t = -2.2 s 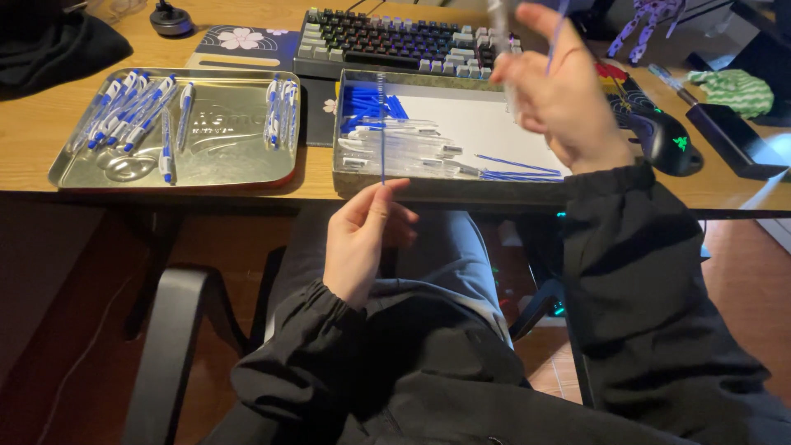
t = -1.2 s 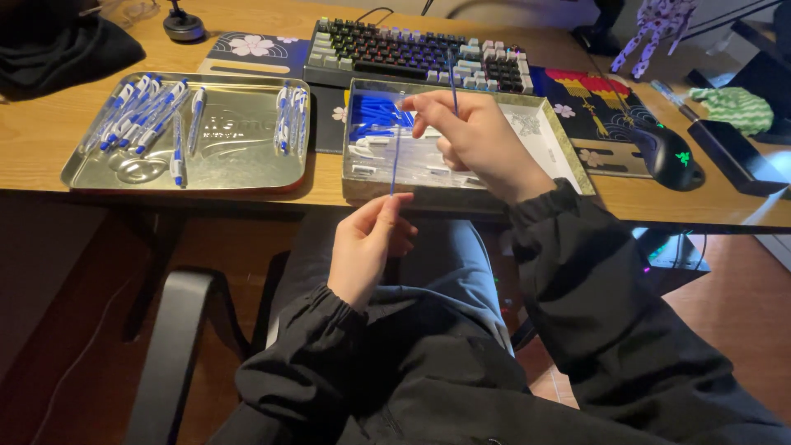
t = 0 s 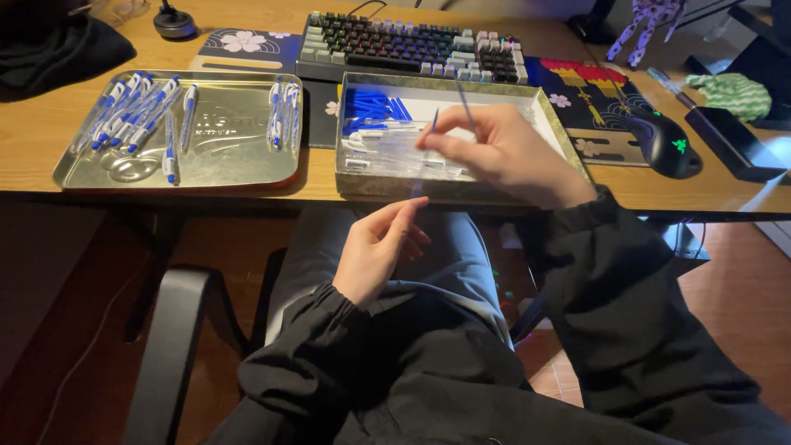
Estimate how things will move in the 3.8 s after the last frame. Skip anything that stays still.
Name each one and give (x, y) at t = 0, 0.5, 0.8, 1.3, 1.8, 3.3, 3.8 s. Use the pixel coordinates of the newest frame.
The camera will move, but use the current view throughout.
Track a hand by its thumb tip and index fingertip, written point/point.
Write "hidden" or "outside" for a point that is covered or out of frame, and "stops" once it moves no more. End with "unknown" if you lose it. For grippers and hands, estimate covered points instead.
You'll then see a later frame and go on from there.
thin blue ink refill: (466, 109) (531, 135) (533, 146) (553, 124) (524, 203) hidden (488, 196)
thin blue ink refill: (426, 151) (529, 175) (524, 180) (527, 178) hidden hidden hidden
clear pen with white clip: (188, 116) (188, 116) (188, 116) (188, 116) (188, 116) (463, 213) (443, 215)
left hand: (411, 207)/(429, 203) (415, 216)/(430, 216) (416, 219)/(431, 221) (388, 193)/(406, 191) (230, 141)/(213, 171) (455, 230)/(459, 219) (444, 230)/(433, 213)
right hand: (428, 142)/(420, 151) (525, 168)/(519, 167) (525, 175)/(525, 181) (536, 124)/(520, 147) (516, 182)/(477, 196) (446, 210)/(439, 203) (478, 183)/(459, 215)

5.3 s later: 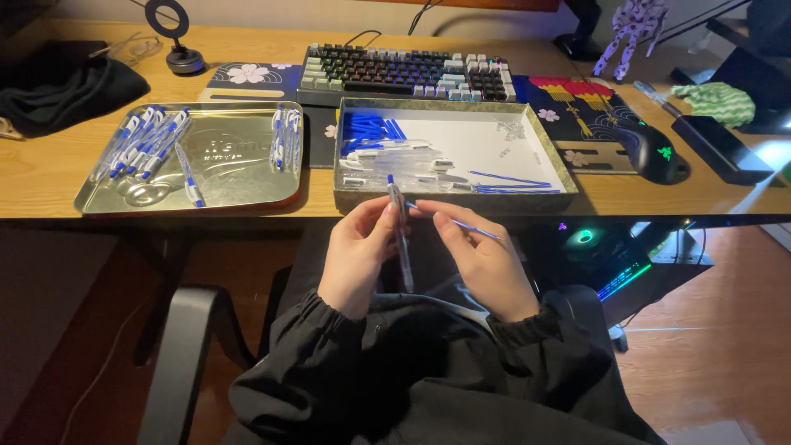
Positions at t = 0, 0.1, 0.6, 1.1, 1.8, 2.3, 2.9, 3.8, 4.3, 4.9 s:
thin blue ink refill: (460, 224) (460, 224) (450, 232) (471, 212) (473, 212) (447, 97) (426, 118) (460, 98) (427, 128) (399, 153)
clear pen with white clip: (400, 235) (406, 235) (408, 227) (415, 228) (431, 238) (422, 253) (392, 231) (407, 153) (440, 65) (391, 175)
blue pen plunger: (391, 179) (386, 180) (372, 186) (397, 182) (439, 222) (415, 123) hidden hidden hidden hidden
thin blue ink refill: hidden hidden hidden hidden hidden hidden hidden (404, 160) (411, 158) (358, 144)
left hand: (398, 205)/(402, 197) (397, 207)/(400, 199) (393, 205)/(391, 196) (420, 215)/(422, 203) (435, 249)/(428, 239) (429, 247)/(435, 242) (385, 208)/(380, 188) (375, 199)/(385, 195) (395, 215)/(412, 211) (362, 200)/(380, 197)
right hand: (438, 215)/(416, 204) (438, 216)/(418, 204) (427, 223)/(409, 214) (447, 202)/(423, 205) (441, 216)/(440, 207) (422, 110)/(419, 111) (414, 140)/(397, 135) (422, 129)/(418, 122) (462, 24)/(464, 49) (397, 173)/(397, 174)

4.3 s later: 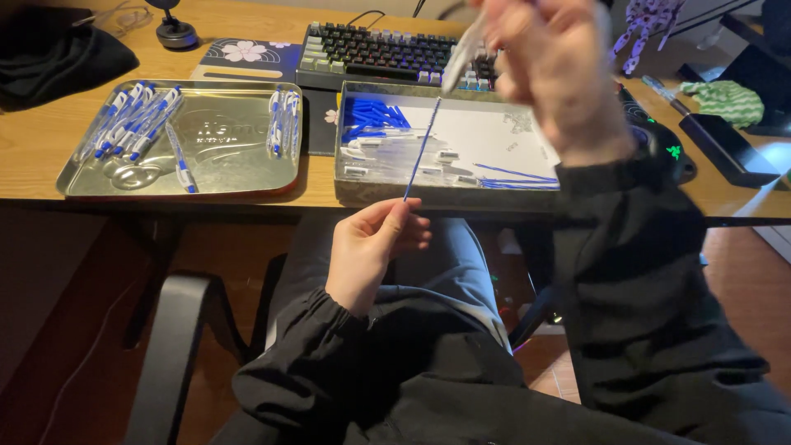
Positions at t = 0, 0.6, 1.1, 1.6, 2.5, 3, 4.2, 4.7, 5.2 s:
thin blue ink refill: (440, 116) (408, 141) (420, 79) (500, 72) (497, 105) (495, 124) (565, 194) (549, 199) (528, 205)
clear pen with white clip: (465, 49) (399, 165) hidden hidden hidden hidden hidden hidden hidden
thin blue ink refill: (421, 148) (366, 131) (382, 150) (398, 149) (417, 157) (524, 176) hidden hidden hidden
left hand: (403, 207)/(420, 203) (369, 190)/(386, 187) (377, 198)/(391, 195) (386, 203)/(399, 205) (402, 209)/(414, 210) (396, 210)/(414, 214) (297, 158)/(281, 146) (273, 145)/(268, 140) (245, 146)/(244, 147)
right hand: (491, 4)/(490, 32) (405, 163)/(404, 163) (401, 96)/(406, 134) (471, 88)/(475, 100) (471, 115)/(456, 126) (477, 138)/(473, 133) (548, 173)/(529, 187) (532, 180)/(513, 192) (514, 191)/(495, 216)

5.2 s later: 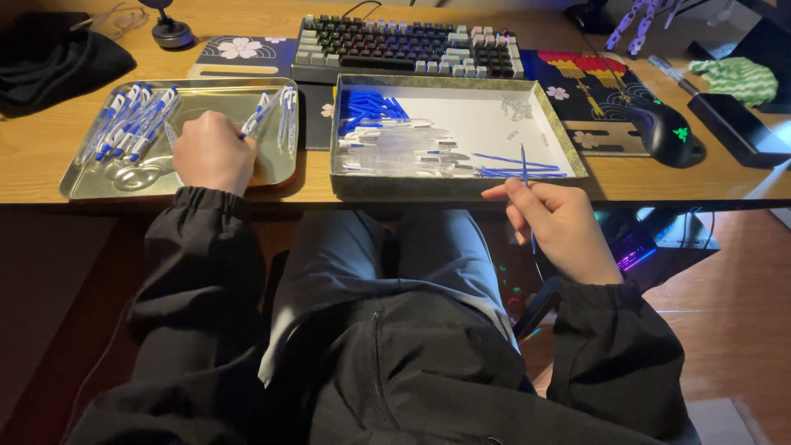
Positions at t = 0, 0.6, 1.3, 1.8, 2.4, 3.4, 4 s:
thin blue ink refill: (526, 195) (539, 183) (464, 217) (461, 224) (460, 228) (523, 171) (539, 195)
clear pen with white clip: hidden (227, 73) (423, 225) (416, 224) (410, 219) (422, 228) (451, 224)
blue pen plunger: hidden hidden (379, 177) (378, 179) (369, 180) (412, 189) (464, 207)
left hand: (241, 144)/(241, 146) (178, 76)/(182, 72) (385, 184)/(393, 172) (400, 196)/(389, 173) (393, 193)/(383, 174) (428, 219)/(431, 212) (447, 239)/(451, 230)
right hand: (511, 181)/(494, 207) (533, 162)/(529, 222) (442, 202)/(410, 210) (430, 208)/(413, 200) (428, 212)/(410, 206) (500, 176)/(467, 187) (472, 194)/(462, 187)

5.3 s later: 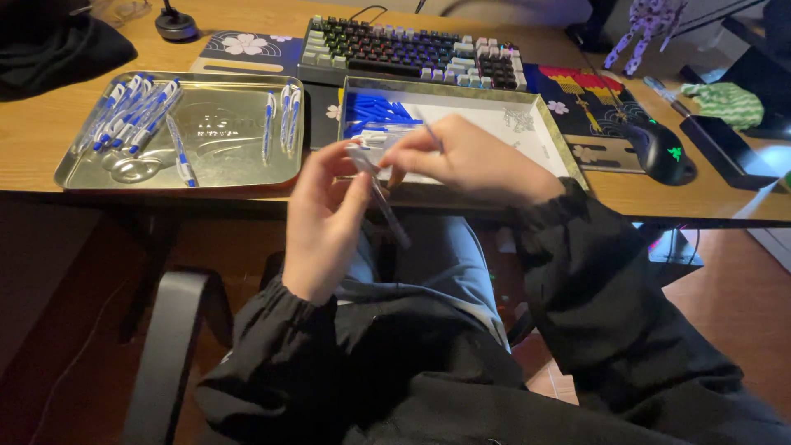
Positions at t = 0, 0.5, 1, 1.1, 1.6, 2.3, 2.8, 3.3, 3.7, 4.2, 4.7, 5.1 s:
thin blue ink refill: (429, 129) (480, 125) (468, 103) (510, 42) (490, 62) (459, 67) (436, 71) (530, 50) (433, 112) (498, 120) (554, 127) (588, 151)
clear pen with white clip: (381, 198) (394, 161) (418, 108) (447, 75) (446, 72) (396, 143) hidden hidden hidden hidden hidden hidden
thin blue ink refill: hidden (393, 162) (406, 172) (414, 171) (408, 160) (399, 158) (386, 156) (399, 158) (402, 157) (516, 172) stops
left hand: (367, 177)/(358, 140) (349, 171)/(357, 162) (398, 217)/(415, 217) (400, 221)/(417, 220) (398, 217)/(413, 220) (394, 215)/(410, 219) (385, 210)/(398, 210) (390, 214)/(404, 217) (396, 212)/(411, 214) (397, 214)/(413, 217) (372, 191)/(391, 189) (201, 139)/(183, 118)
right hand: (393, 158)/(378, 172) (438, 158)/(425, 145) (412, 112)/(402, 113) (450, 67)/(438, 63) (453, 87)/(442, 91) (389, 153)/(400, 150) (385, 109)/(382, 111) (517, 70)/(526, 93) (394, 129)/(385, 138) (510, 166)/(511, 168) (525, 149)/(521, 164) (567, 158)/(534, 176)

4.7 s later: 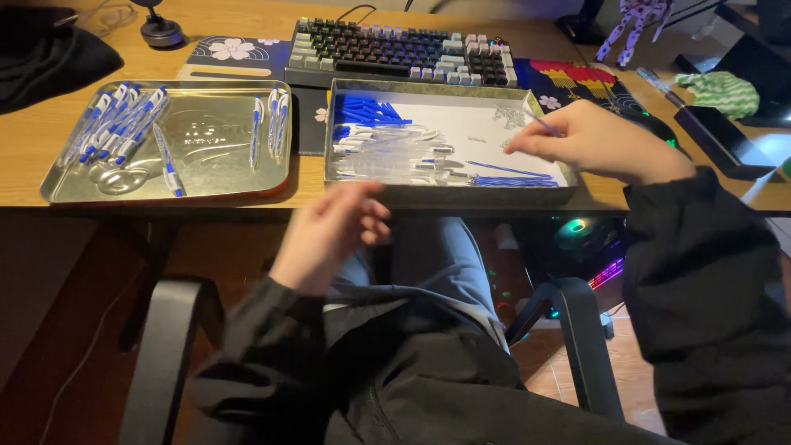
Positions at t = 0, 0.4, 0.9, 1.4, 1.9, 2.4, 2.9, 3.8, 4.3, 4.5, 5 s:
thin blue ink refill: (541, 121) (575, 145) (540, 179) (525, 184) (495, 197) (487, 198) (473, 203) (463, 211) (476, 208) (481, 202) (468, 176)
clear pen with white clip: hidden hidden hidden (86, 113) (257, 134) (380, 193) (380, 190) (410, 209) (416, 218) (419, 220) (430, 228)
left hand: (360, 192)/(379, 189) (188, 144)/(170, 125) (163, 135)/(154, 127) (92, 111)/(84, 84) (238, 131)/(232, 103) (387, 181)/(394, 172) (381, 181)/(396, 178) (396, 184)/(393, 176) (425, 208)/(420, 191) (431, 209)/(427, 194) (441, 239)/(434, 219)
right hand: (512, 144)/(510, 160) (554, 153)/(523, 172) (521, 188)/(498, 206) (507, 192)/(485, 211) (484, 184)/(454, 225) (480, 188)/(453, 202) (461, 196)/(434, 196) (443, 203)/(419, 198) (454, 200)/(431, 203) (458, 195)/(435, 199) (461, 191)/(433, 202)

